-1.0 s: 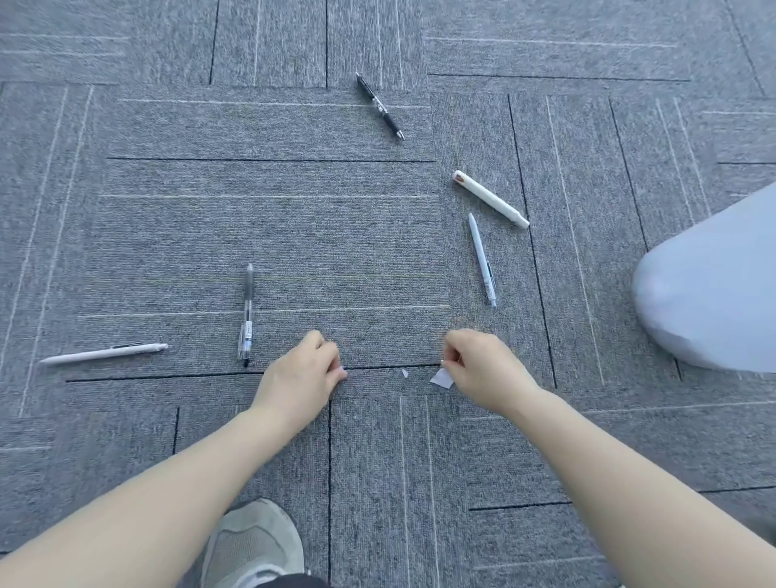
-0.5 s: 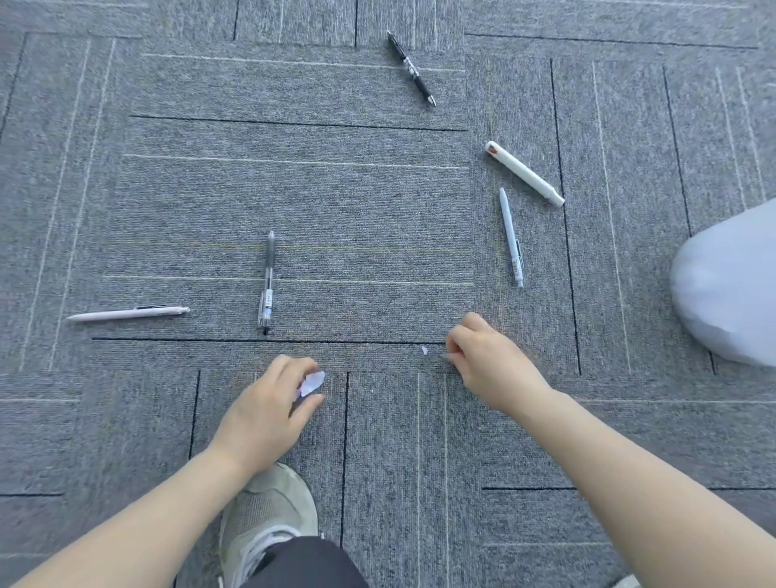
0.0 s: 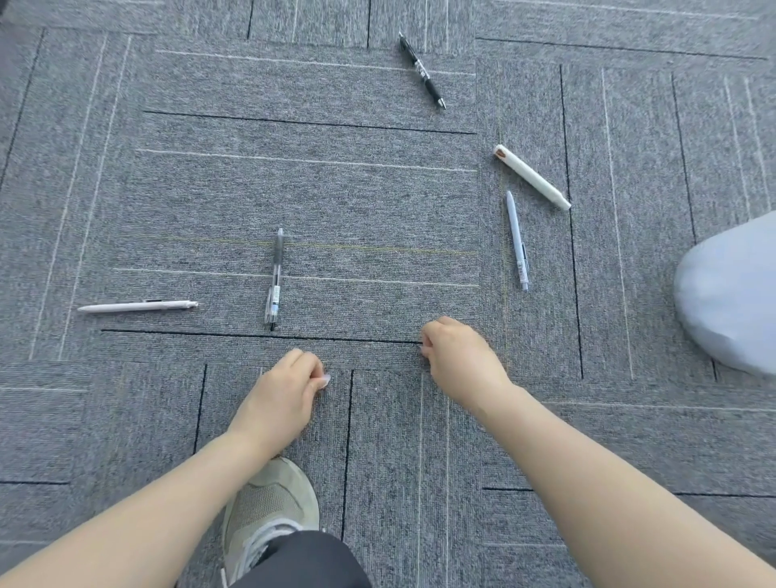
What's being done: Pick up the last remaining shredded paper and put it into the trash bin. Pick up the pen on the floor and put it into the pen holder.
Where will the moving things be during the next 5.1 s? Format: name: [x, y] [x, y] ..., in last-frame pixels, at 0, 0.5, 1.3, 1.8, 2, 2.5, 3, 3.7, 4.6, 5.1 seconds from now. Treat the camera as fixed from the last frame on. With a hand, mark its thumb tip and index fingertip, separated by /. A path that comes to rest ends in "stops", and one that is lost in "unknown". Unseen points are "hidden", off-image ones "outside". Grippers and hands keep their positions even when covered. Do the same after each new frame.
white paper scrap: [324, 381] [325, 378] outside hidden hidden hidden hidden hidden hidden hidden
clear pen with gray grip: [276, 279] [276, 279] hidden hidden hidden [280, 275] [229, 255] [205, 253] outside hidden
light blue pen: [518, 240] [518, 240] [518, 240] [518, 240] [518, 240] [514, 226] [508, 155] [414, 56] hidden hidden
thick white pen with orange mark: [532, 177] [532, 177] [532, 177] [532, 177] [532, 177] [532, 177] [503, 166] [419, 74] outside hidden
black pen: [422, 72] [422, 72] [422, 72] [422, 72] [422, 72] [422, 72] [422, 72] [406, 58] outside hidden
slim pinkish-white pen: [139, 307] [139, 307] [139, 307] [139, 307] [139, 307] [139, 307] [139, 307] [169, 259] outside hidden
left hand: [322, 375]/[317, 382] [334, 357]/[329, 364] outside [759, 154]/[756, 155] [541, 188]/[544, 193] [303, 248]/[262, 239] [228, 265]/[225, 259] [207, 260]/[196, 247] outside unknown
right hand: [434, 346]/[431, 349] [476, 285]/[475, 296] outside outside outside [510, 233]/[526, 229] [514, 171]/[524, 170] [421, 82]/[436, 76] outside unknown

